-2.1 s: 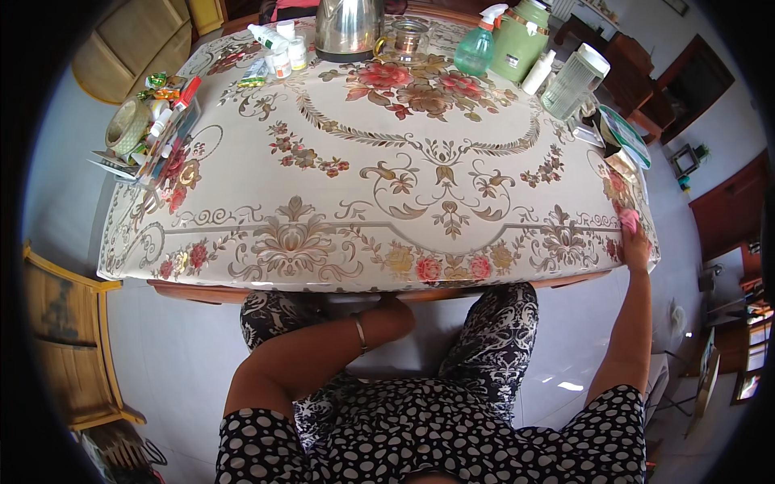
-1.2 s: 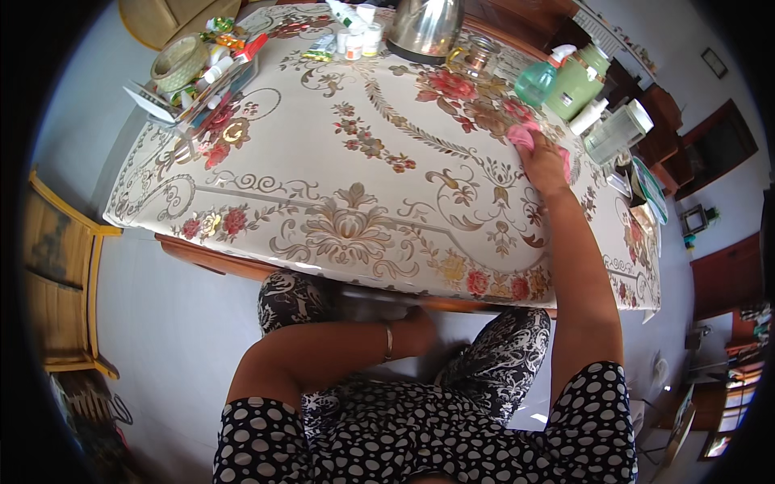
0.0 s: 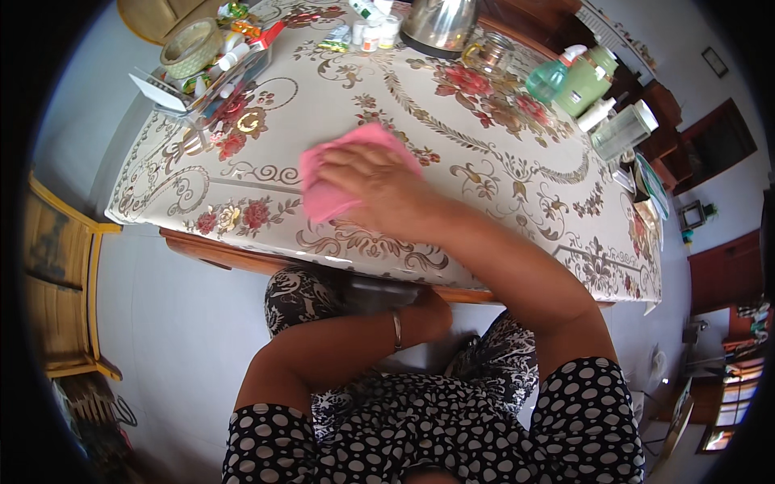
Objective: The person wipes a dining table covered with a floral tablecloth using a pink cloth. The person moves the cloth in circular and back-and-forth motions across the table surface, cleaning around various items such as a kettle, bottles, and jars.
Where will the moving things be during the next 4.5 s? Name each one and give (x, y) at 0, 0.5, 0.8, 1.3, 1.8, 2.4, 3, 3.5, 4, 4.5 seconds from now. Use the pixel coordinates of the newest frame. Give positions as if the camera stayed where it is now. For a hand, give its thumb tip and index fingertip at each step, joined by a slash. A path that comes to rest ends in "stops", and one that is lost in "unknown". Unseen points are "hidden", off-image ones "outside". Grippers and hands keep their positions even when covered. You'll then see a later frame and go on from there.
pink cloth: (354, 169) (611, 237) (639, 266) (567, 232) (354, 189) (303, 159) (601, 241) (634, 264) (563, 256) (373, 218)
left hand: (431, 320)/(430, 318) (417, 321)/(415, 319) (410, 324)/(416, 320) (417, 325)/(422, 319) (435, 318)/(438, 313) (441, 309)/(442, 304) (411, 314)/(409, 312) (411, 319)/(409, 317) (417, 321)/(420, 318) (433, 320)/(437, 316)
right hand: (349, 212)/(328, 170) (604, 244)/(615, 227) (631, 264)/(641, 259) (555, 241)/(568, 215) (339, 230)/(324, 183) (283, 200)/(273, 161) (593, 249)/(605, 230) (626, 266)/(638, 258) (549, 274)/(561, 242) (372, 261)/(343, 215)

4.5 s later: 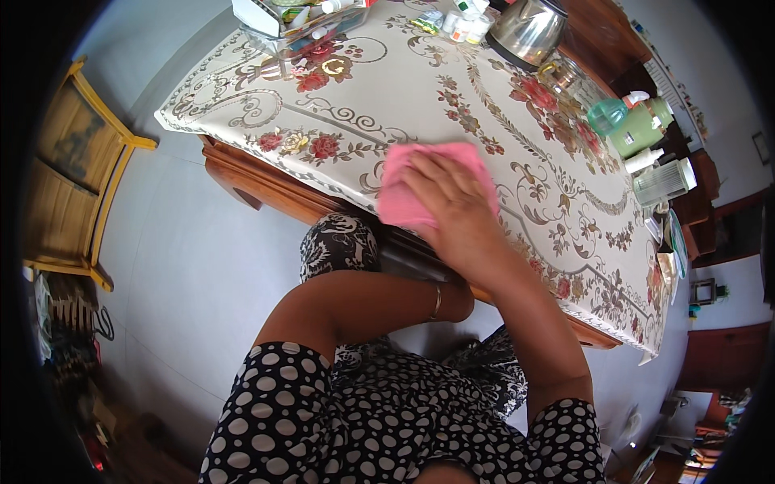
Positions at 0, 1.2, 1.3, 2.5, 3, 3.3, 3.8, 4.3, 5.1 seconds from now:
pink cloth: (434, 184) (579, 307) (592, 316) (521, 208) (420, 172) (542, 212) (635, 312) (653, 331) (641, 336)
left hand: (446, 309)/(450, 307) (422, 302)/(428, 299) (421, 302)/(426, 299) (437, 312)/(439, 306) (438, 305)/(442, 299) (432, 304)/(435, 297) (426, 309)/(427, 302) (422, 316)/(420, 307) (415, 311)/(421, 302)
right hand: (420, 225)/(408, 172) (561, 327)/(558, 316) (570, 331)/(569, 319) (500, 235)/(505, 192) (391, 204)/(391, 157) (513, 231)/(531, 197) (622, 312)/(638, 304) (649, 325)/(657, 326) (635, 331)/(647, 333)

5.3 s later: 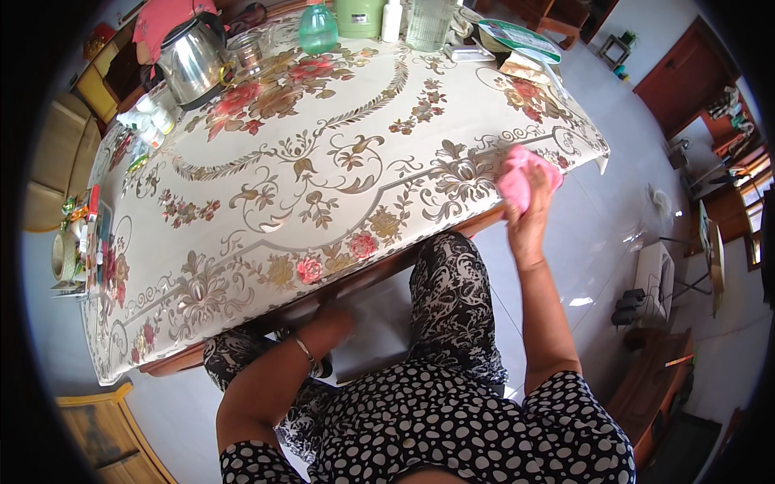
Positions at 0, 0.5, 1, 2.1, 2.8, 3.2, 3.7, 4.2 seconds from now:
pink cloth: (527, 177) (300, 268) (397, 227) (543, 170) (239, 254) (264, 168) (530, 112) (534, 136)
right hand: (504, 193)/(526, 165) (297, 306)/(268, 275) (397, 254)/(367, 229) (542, 198)/(540, 160) (241, 298)/(213, 263) (262, 205)/(240, 180) (515, 121)/(533, 104) (511, 140)/(532, 122)

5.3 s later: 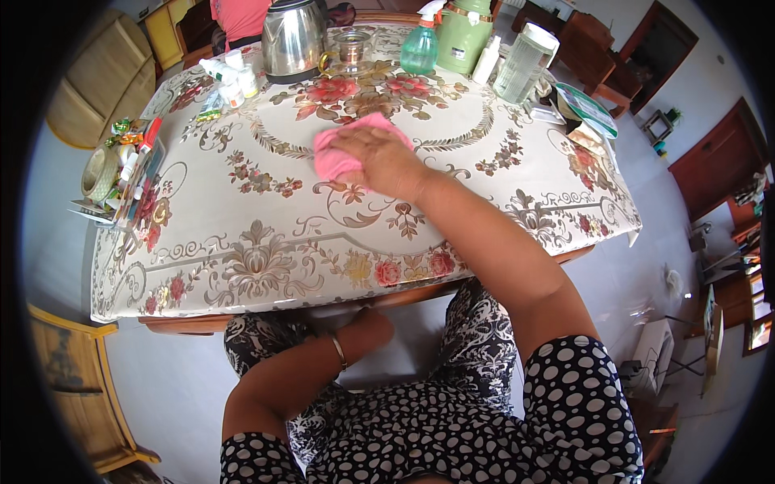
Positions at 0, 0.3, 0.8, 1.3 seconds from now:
pink cloth: (358, 146) (386, 108) (459, 91) (505, 118)
right hand: (341, 179)/(334, 141) (362, 129)/(368, 101) (437, 99)/(448, 82) (488, 126)/(495, 108)

